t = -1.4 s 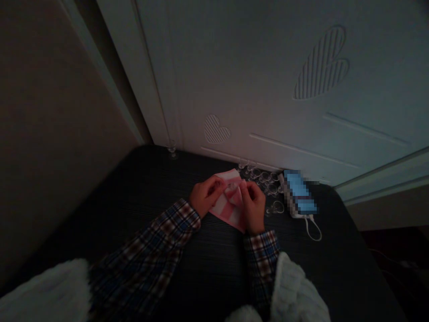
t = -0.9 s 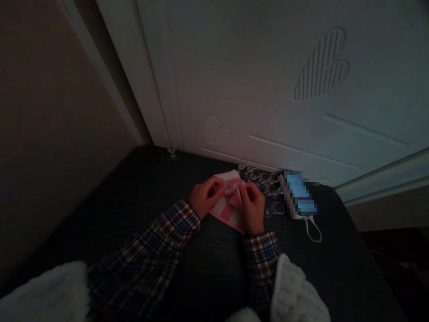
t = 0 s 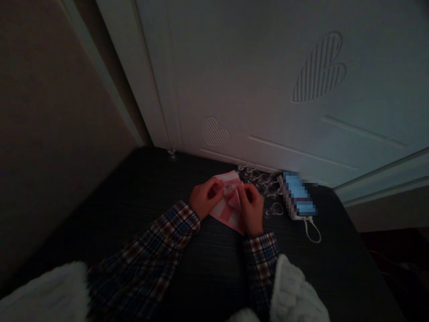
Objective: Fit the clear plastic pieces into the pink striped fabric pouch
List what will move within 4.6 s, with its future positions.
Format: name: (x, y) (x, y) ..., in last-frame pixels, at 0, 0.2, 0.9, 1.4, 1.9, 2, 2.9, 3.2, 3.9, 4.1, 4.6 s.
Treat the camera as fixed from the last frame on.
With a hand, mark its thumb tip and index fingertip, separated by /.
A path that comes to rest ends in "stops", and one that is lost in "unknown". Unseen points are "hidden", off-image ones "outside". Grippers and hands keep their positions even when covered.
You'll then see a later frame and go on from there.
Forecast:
left hand: (224, 191)/(223, 191) (225, 191)/(223, 191) (225, 191)/(223, 191) (225, 191)/(223, 191) (224, 190)/(224, 185) (224, 189)/(226, 182) (226, 192)/(226, 189) stops
right hand: (241, 189)/(237, 191) (241, 189)/(237, 191) (241, 189)/(237, 191) (242, 189)/(237, 191) (242, 189)/(237, 191) (242, 189)/(237, 190) (241, 189)/(236, 191) (240, 189)/(235, 190) (233, 192)/(230, 194) (236, 191)/(233, 193) (244, 187)/(238, 190)

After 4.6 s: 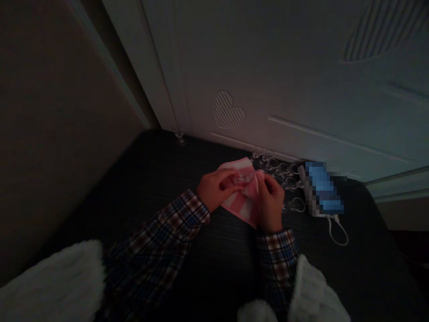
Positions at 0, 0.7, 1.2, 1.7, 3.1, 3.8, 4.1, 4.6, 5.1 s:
clear plastic ring piece: (242, 179) (238, 175) (239, 175) (232, 174) (237, 177) stops
left hand: (242, 188)/(239, 175) (236, 178)/(236, 170) (235, 181)/(238, 170) (228, 169)/(231, 171) (240, 182)/(231, 188) (239, 182)/(238, 175) (235, 177)/(236, 180) (237, 181)/(238, 172) (238, 180)/(239, 174)
right hand: (259, 178)/(252, 180) (251, 181)/(244, 180) (251, 182)/(244, 179) (247, 184)/(240, 183) (258, 180)/(252, 179) stops

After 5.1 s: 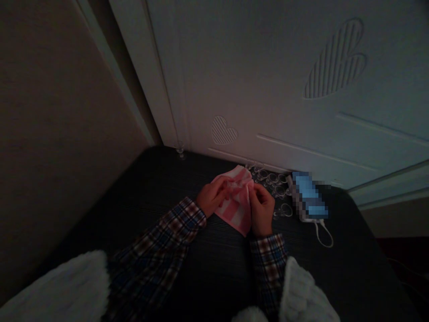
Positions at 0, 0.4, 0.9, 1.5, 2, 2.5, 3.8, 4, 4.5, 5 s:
left hand: (232, 189)/(234, 184) (233, 192)/(233, 186) (234, 194)/(234, 185) (233, 191)/(233, 183) (232, 192)/(234, 186) (235, 193)/(233, 190) (234, 192)/(232, 192) (235, 192)/(232, 191) (232, 190)/(234, 183) (235, 193)/(234, 182)

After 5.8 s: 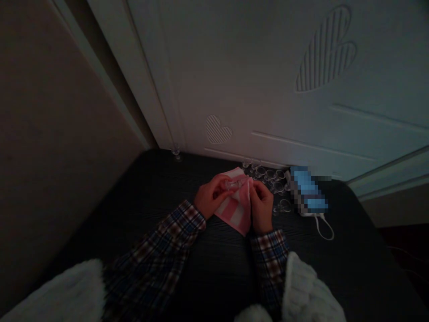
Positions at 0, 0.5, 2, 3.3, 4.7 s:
left hand: (233, 193)/(232, 182) (233, 191)/(229, 192) (233, 189)/(230, 191) (235, 192)/(233, 181) (234, 192)/(233, 183)

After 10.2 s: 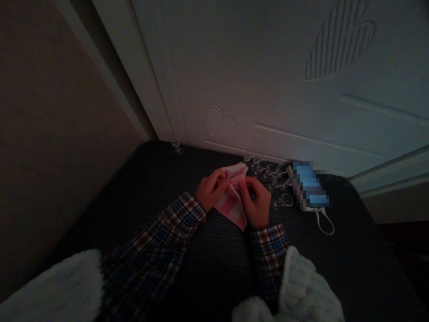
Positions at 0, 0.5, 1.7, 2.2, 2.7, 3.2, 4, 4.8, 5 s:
left hand: (229, 181)/(226, 185) (231, 183)/(230, 175) (232, 182)/(231, 176) (231, 180)/(231, 180) (230, 181)/(232, 172) (229, 180)/(231, 174) (230, 181)/(231, 178) (230, 180)/(230, 180) (233, 182)/(227, 189)
right hand: (241, 186)/(239, 183) (251, 179)/(246, 181) (248, 181)/(245, 183) (249, 180)/(245, 184) (247, 181)/(244, 183) (249, 180)/(245, 183) stops

